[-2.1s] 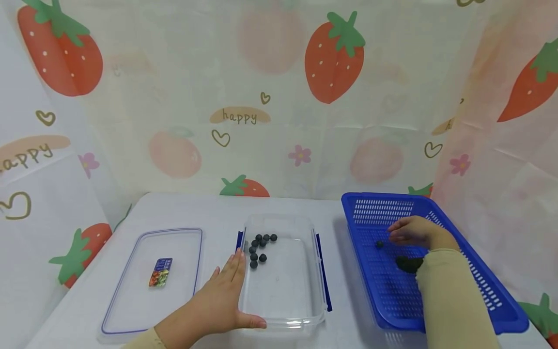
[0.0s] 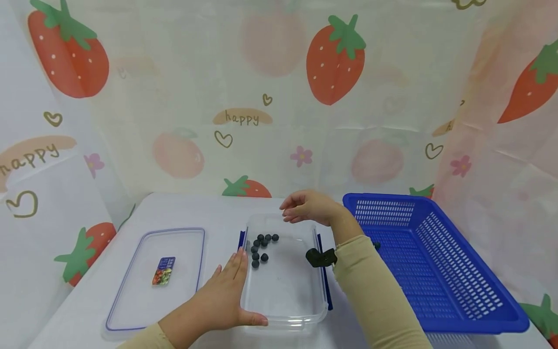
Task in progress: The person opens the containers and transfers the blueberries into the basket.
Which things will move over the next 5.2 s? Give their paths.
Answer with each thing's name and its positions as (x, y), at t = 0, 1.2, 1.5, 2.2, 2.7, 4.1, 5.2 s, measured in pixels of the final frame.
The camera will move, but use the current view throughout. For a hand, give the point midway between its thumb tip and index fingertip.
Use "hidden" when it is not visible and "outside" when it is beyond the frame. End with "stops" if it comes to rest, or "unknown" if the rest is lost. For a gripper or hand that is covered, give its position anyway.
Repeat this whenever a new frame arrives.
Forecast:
blueberry: (264, 257) (264, 257) (263, 257) (264, 251) (261, 236) (359, 208) (373, 242)
right hand: (279, 209) (262, 247) (262, 252) (263, 246) (260, 233) (350, 207) (365, 239)

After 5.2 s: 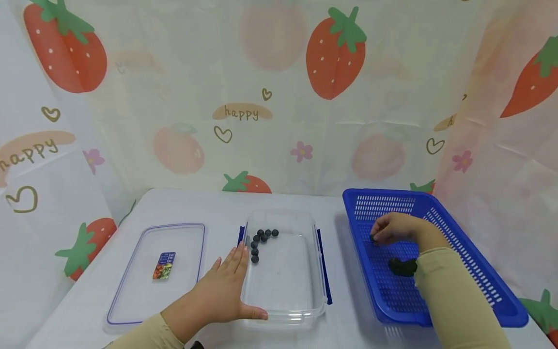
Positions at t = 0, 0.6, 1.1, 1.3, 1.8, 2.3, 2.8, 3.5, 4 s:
right hand: (364, 235) (367, 225) (360, 204) (346, 203) (307, 203) (267, 209) (255, 227) (258, 249) (256, 253)

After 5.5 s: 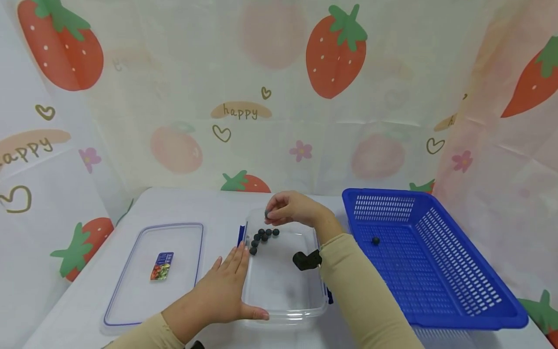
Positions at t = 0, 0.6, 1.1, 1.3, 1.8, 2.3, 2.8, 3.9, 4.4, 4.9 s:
blueberry: (268, 214) (318, 189) (368, 195) (380, 202) (398, 220) (385, 227) stops
right hand: (265, 213) (312, 191) (358, 192) (370, 199) (388, 216) (394, 220) (394, 218) (343, 187) (305, 194) (272, 209)

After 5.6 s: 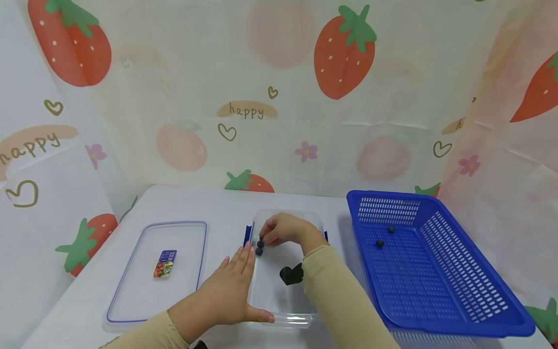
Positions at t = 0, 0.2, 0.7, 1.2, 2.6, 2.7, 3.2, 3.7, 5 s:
blueberry: (259, 251) (259, 251) (259, 251) (256, 245) (316, 185) (326, 186) (360, 200) (371, 211) hidden
right hand: (261, 234) (261, 241) (259, 247) (255, 240) (311, 187) (320, 186) (355, 194) (362, 208) (366, 196)

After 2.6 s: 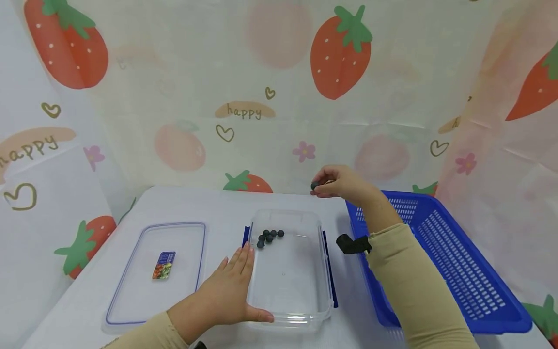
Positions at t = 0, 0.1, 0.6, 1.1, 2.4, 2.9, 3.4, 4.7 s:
blueberry: (314, 185) (324, 185) (358, 200) (368, 210) hidden hidden hidden hidden
right hand: (309, 187) (318, 186) (353, 194) (360, 207) (364, 195) (341, 185) (296, 193) (262, 234)

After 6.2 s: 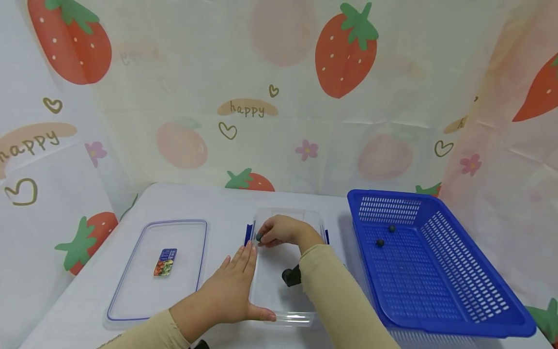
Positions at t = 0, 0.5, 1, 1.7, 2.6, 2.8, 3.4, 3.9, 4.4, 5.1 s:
blueberry: (259, 238) (261, 226) (282, 202) (347, 187) (408, 216) (413, 223) (421, 239) (385, 234) stops
right hand: (258, 235) (258, 223) (278, 201) (339, 188) (396, 212) (402, 220) (406, 235) (408, 235) (404, 226) (393, 206)

